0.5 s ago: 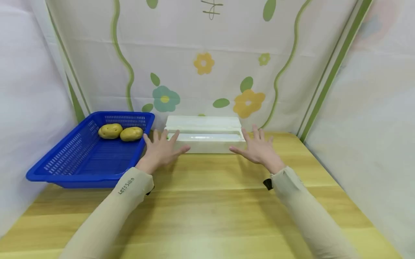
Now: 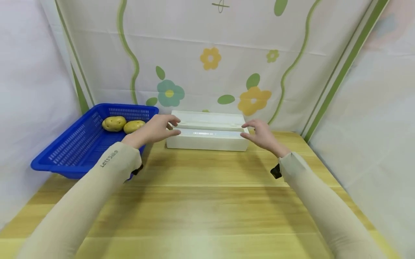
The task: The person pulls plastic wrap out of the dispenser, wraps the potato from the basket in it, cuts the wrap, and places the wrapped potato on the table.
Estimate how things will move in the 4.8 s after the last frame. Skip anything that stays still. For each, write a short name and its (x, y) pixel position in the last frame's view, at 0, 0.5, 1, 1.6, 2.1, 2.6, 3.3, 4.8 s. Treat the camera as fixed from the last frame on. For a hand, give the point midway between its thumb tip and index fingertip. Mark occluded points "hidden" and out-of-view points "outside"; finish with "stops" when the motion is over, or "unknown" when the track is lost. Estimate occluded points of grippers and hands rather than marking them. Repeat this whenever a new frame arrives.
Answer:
clear plastic wrap sheet: (209, 134) (209, 134) (210, 132) (209, 132) (209, 131) (209, 130) (210, 127) (210, 123)
left hand: (179, 128) (184, 129) (181, 131) (177, 130) (176, 129) (176, 126) (175, 121) (175, 113)
right hand: (242, 131) (244, 132) (242, 133) (241, 134) (242, 134) (244, 130) (249, 126) (248, 116)

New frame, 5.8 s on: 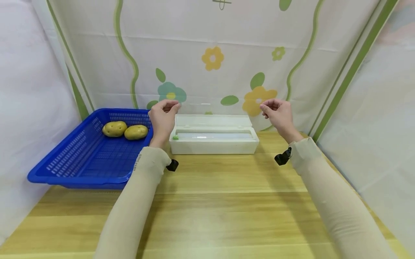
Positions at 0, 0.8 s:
left hand: (178, 101) (175, 87)
right hand: (262, 105) (268, 93)

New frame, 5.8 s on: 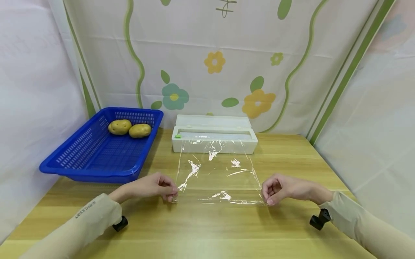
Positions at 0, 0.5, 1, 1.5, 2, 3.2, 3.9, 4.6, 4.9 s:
left hand: (174, 197) (176, 200) (176, 202) (175, 205) (174, 208) (169, 214) (169, 215) (184, 191) (185, 164)
right hand: (271, 204) (265, 200) (261, 203) (259, 208) (260, 214) stops

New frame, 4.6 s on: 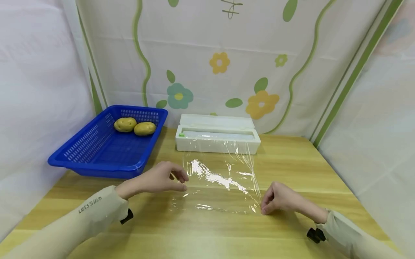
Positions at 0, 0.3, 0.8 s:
left hand: (186, 188) (188, 161) (163, 110)

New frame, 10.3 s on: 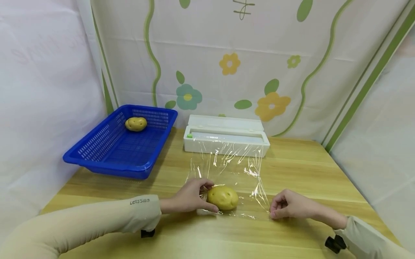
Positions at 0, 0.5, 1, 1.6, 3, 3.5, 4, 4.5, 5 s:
clear plastic wrap sheet: (227, 178) (226, 178) (225, 177) (224, 175) (224, 173) (225, 170) (225, 166) (225, 163) (225, 161)
yellow potato: (222, 198) (222, 197) (222, 197) (222, 197) (222, 195) (223, 192) (224, 187) (224, 181) (224, 177)
left hand: (217, 200) (202, 216) (202, 214) (202, 209) (205, 202) (219, 199) (221, 187) (221, 177) (219, 174)
right hand: (275, 218) (252, 211) (240, 213) (244, 220) (245, 209) (246, 200) (247, 194) (234, 192) (228, 187)

